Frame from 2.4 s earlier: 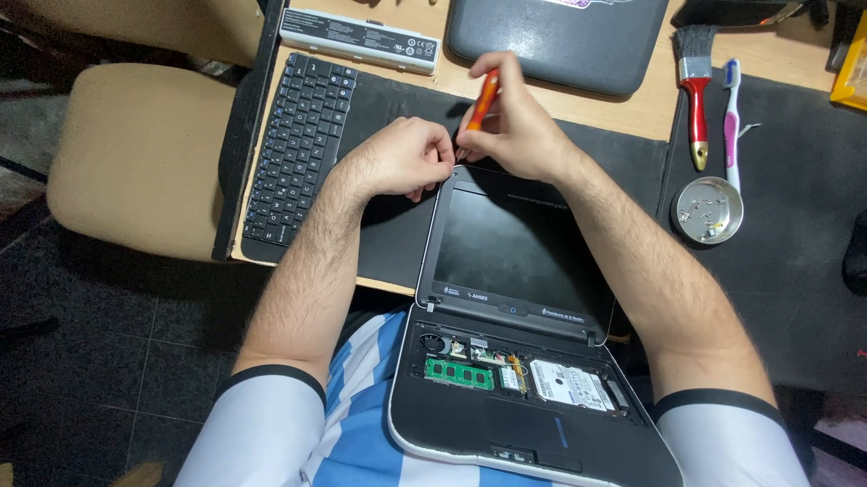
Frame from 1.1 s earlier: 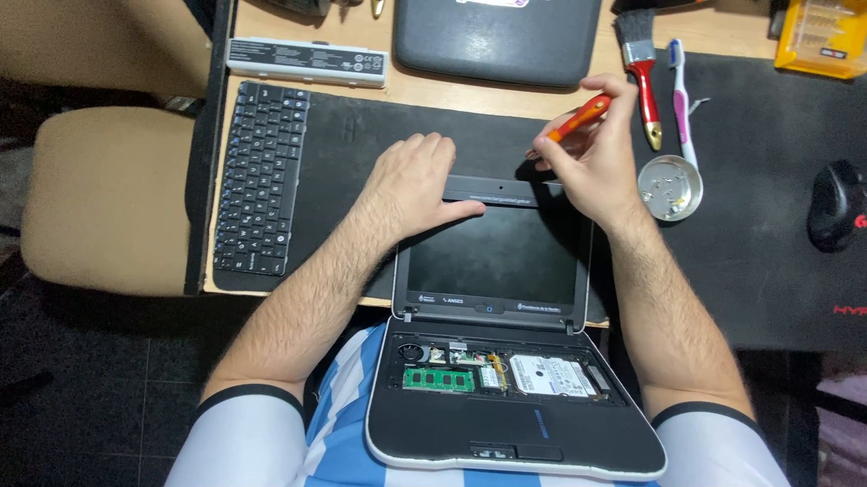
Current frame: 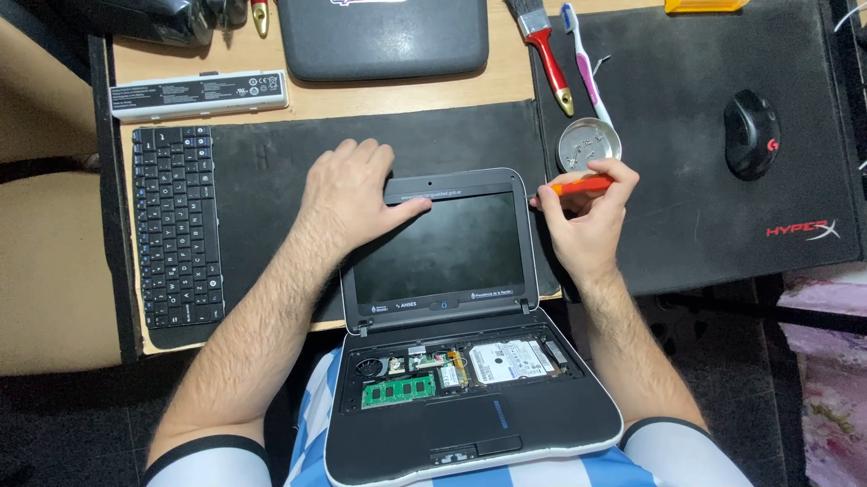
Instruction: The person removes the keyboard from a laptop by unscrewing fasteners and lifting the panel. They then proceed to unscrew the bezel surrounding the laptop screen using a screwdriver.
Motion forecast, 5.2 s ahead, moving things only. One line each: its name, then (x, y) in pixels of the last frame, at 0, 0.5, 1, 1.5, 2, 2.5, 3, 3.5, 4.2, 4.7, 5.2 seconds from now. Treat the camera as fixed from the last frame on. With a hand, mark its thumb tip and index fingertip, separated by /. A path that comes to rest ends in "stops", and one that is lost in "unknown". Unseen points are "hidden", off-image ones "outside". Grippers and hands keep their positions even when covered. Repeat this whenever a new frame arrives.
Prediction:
orange-red screwdriver: (574, 188) (576, 195) (580, 204) (556, 205) (553, 203) (587, 203) (579, 229) (568, 233) (582, 225) stops
left hand: (429, 206)/(383, 177) (496, 198)/(458, 164) (525, 212)/(492, 163) (522, 211)/(490, 166) (522, 212)/(490, 167) (521, 208)/(494, 168) (523, 204)/(495, 170) (525, 205)/(495, 170) (435, 196)/(393, 175) (401, 175)/(359, 174) (395, 161)/(346, 188)
right hand: (542, 186)/(590, 161) (544, 194)/(594, 167) (547, 202)/(597, 176) (541, 207)/(566, 189) (543, 210)/(559, 189) (555, 201)/(609, 178) (548, 229)/(598, 207) (545, 231)/(582, 215) (547, 223)/(602, 197) (544, 231)/(588, 216) (544, 229)/(591, 212)

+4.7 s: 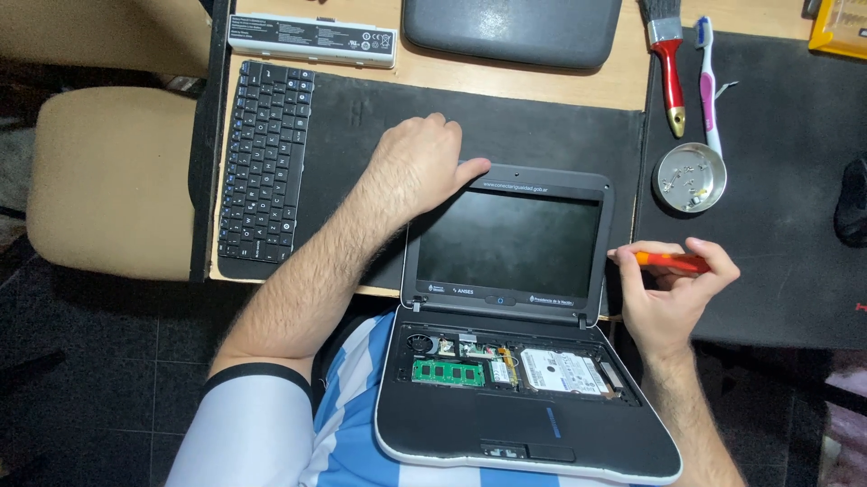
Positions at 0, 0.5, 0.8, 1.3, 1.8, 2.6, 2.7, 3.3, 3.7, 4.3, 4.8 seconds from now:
orange-red screwdriver: (664, 260) (666, 258) (675, 257) (470, 196) (405, 189) (402, 181) (399, 184) (400, 189) (393, 214) (393, 244) (608, 194)
left hand: (489, 162)/(444, 151) (487, 147)/(429, 163) (467, 143)/(412, 179) (425, 164)/(411, 188) (394, 173)/(402, 196) (402, 171)/(407, 200) (401, 176)/(408, 205) (415, 168)/(416, 188) (423, 162)/(410, 187) (430, 159)/(401, 195) (450, 180)/(443, 190)
right hand: (626, 251)/(687, 247) (627, 250)/(690, 244) (636, 246)/(704, 243) (464, 215)/(468, 175) (407, 208)/(392, 169) (399, 202)/(387, 159) (397, 207)/(386, 164) (394, 208)/(381, 168) (401, 226)/(377, 194) (394, 265)/(377, 228) (585, 214)/(584, 178)

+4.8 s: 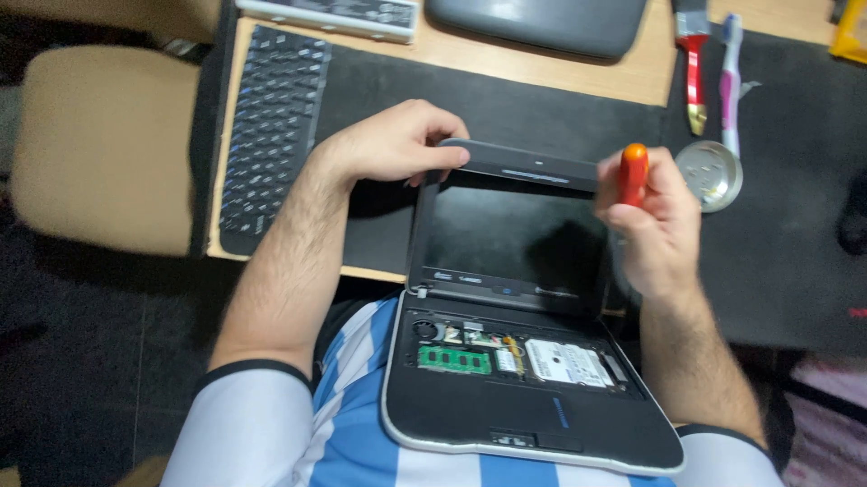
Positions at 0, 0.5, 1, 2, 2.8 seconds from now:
orange-red screwdriver: (631, 183) (686, 238) (675, 230) (473, 222) (490, 236)
left hand: (467, 160)/(459, 170) (494, 154)/(518, 143) (527, 175)/(531, 152) (523, 156)/(538, 163) (521, 161)/(535, 167)
right hand: (607, 202)/(606, 165) (636, 244)/(663, 244) (624, 246)/(655, 235) (454, 242)/(480, 204) (484, 254)/(482, 206)

